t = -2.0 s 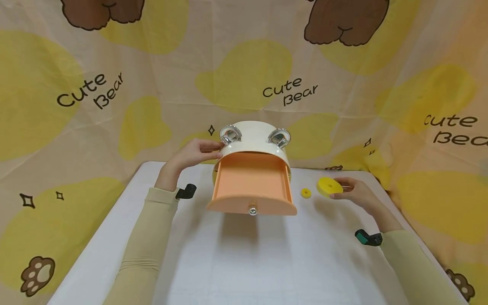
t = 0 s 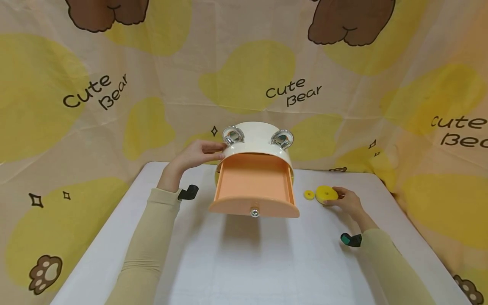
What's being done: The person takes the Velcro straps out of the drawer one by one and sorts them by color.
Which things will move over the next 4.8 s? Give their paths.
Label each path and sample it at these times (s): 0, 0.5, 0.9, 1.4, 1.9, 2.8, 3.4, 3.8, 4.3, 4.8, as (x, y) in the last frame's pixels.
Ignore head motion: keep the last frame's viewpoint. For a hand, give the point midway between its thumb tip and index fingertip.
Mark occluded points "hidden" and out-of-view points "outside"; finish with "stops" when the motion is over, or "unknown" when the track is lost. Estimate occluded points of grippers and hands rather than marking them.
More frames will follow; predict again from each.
right hand: (326, 195) (327, 195) (327, 194) (330, 194) (335, 191) (327, 193) (316, 198) (308, 204) (293, 215) (270, 225)

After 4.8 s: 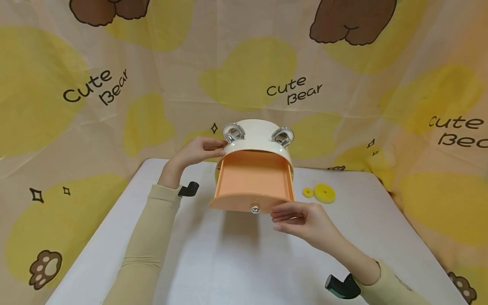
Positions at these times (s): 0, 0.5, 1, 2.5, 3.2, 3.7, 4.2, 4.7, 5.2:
orange drawer: (255, 183) (255, 183) (255, 182) (254, 168) (254, 163) stops
right hand: (270, 221) (254, 221) (254, 214) (252, 182) (253, 172) (254, 171) (254, 170) (258, 175) (254, 187)

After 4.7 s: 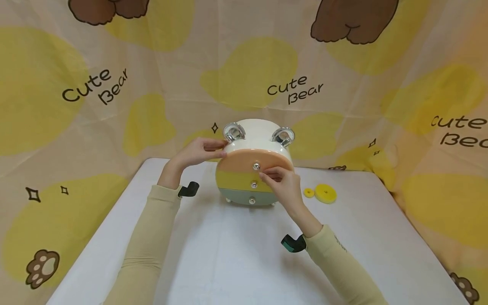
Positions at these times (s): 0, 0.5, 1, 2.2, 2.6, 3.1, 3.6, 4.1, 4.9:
yellow drawer: (252, 180) (252, 180) (254, 180) (253, 181) (254, 182) (254, 185) (254, 191) (256, 194) (255, 200)
right hand: (258, 175) (254, 187) (248, 189) (249, 189) (250, 191) (249, 199) (251, 209) (251, 215) (250, 225)

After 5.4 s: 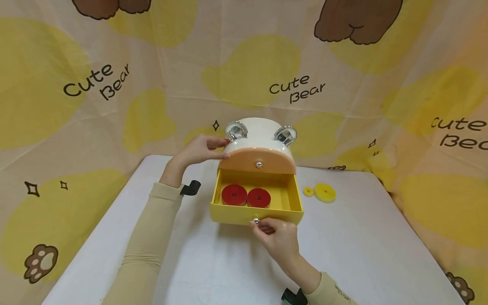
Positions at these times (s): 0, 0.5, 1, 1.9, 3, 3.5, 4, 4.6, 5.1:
right hand: (250, 226) (251, 228) (253, 231) (278, 200) (253, 191) (254, 198) (254, 200) (255, 200) (256, 194)

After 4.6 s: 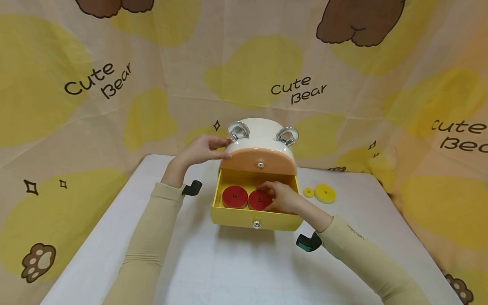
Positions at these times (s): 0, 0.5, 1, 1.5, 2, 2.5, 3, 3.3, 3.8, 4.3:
red Velcro strap roll: (259, 200) (261, 194) (269, 188) (277, 185) (288, 182) (300, 180) (313, 180) (318, 182) (320, 191) (318, 199)
right hand: (257, 200) (257, 194) (265, 188) (274, 185) (284, 183) (296, 180) (310, 179) (315, 182) (317, 189) (316, 198)

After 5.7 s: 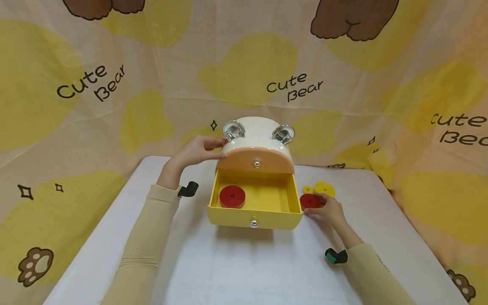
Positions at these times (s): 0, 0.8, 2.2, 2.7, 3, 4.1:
right hand: (307, 202) (309, 202) (310, 191) (305, 188) (298, 185) (262, 184)

